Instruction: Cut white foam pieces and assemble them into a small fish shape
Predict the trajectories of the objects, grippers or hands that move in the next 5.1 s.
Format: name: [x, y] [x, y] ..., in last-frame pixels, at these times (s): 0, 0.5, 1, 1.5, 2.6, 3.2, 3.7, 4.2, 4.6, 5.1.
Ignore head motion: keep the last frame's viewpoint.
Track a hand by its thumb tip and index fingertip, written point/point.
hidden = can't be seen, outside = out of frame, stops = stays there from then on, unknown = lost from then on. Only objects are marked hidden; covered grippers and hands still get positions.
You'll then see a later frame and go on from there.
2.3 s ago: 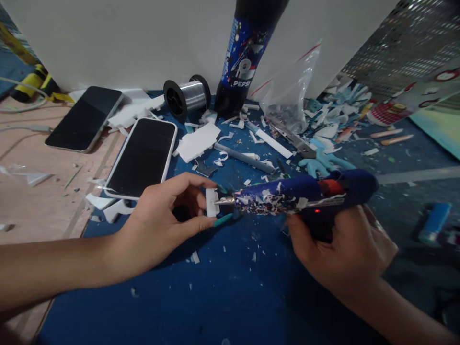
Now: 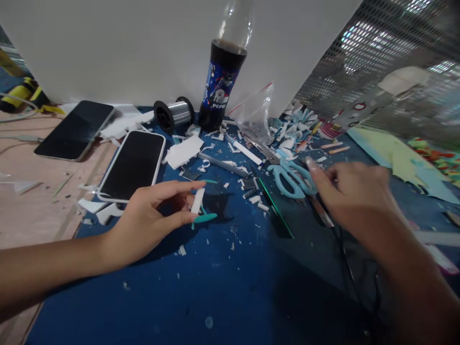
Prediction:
short white foam strip: [198, 201] [198, 218] [205, 210] [213, 225] [214, 218] [214, 219] [210, 212] [209, 208] stops
white foam fish head: hidden hidden [194, 203] [194, 203] [194, 203] [195, 205] [196, 199] [200, 203] [205, 210] [203, 209]
left hand: [195, 210]/[208, 183] [199, 233]/[214, 202] [200, 226]/[190, 184] [200, 262]/[208, 244] [198, 243]/[207, 228] [194, 220]/[190, 194] [192, 216]/[189, 189] [194, 223]/[189, 196] [201, 235]/[196, 207] [198, 232]/[194, 200]
right hand: [301, 167]/[316, 189] [187, 199]/[206, 213] [197, 188]/[221, 208] [207, 212]/[231, 221] [229, 231]/[229, 200] [221, 233]/[223, 207] [219, 225]/[216, 203] [235, 209]/[242, 202] [231, 212]/[229, 220] [223, 202]/[233, 226]

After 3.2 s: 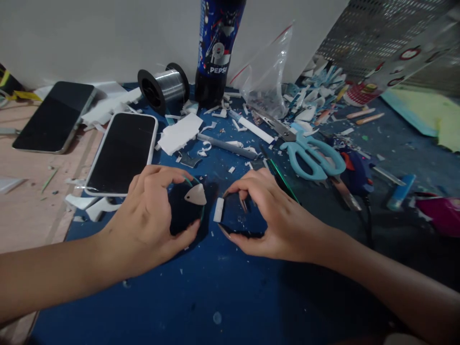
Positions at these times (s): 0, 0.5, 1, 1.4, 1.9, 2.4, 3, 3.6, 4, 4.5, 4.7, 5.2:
short white foam strip: [218, 210] [215, 202] [213, 197] stops
white foam fish head: [195, 196] [196, 188] [200, 193] [207, 202] [204, 200] [200, 199] stops
left hand: [195, 213]/[188, 183] [193, 209]/[184, 178] [194, 216]/[183, 188] [203, 229]/[192, 201] [200, 226]/[189, 192] [192, 219]/[186, 184] [189, 218]/[187, 182] [188, 216]/[186, 181] [188, 215]/[188, 184] stops
right hand: [228, 226]/[229, 196] [225, 217]/[221, 192] [244, 199]/[252, 190] [238, 205]/[236, 212] [228, 191]/[242, 218] [225, 195]/[238, 217] [222, 193]/[236, 213] [224, 195]/[239, 212] [224, 194]/[240, 212] stops

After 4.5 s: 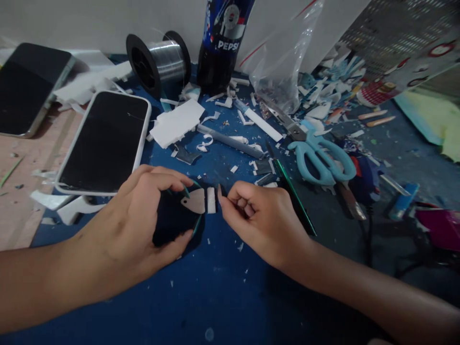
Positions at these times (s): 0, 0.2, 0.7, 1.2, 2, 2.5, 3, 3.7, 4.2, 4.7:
right hand: [223, 196]/[245, 215] [223, 197]/[244, 216] [223, 197]/[243, 216] [223, 195]/[242, 215] [226, 219]/[224, 182] [228, 217]/[229, 183] stops

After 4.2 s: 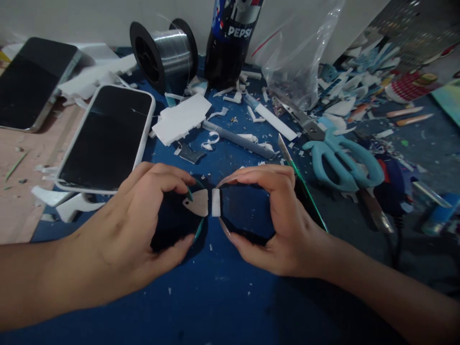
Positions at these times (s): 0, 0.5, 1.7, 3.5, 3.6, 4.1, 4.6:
left hand: [190, 224]/[187, 192] [191, 224]/[187, 192] [151, 134]/[103, 63] unknown
right hand: [229, 224]/[232, 185] [230, 223]/[234, 185] [237, 227]/[238, 188] [247, 231]/[246, 205] [247, 231]/[246, 204] [243, 240]/[244, 211] [252, 228]/[249, 198]

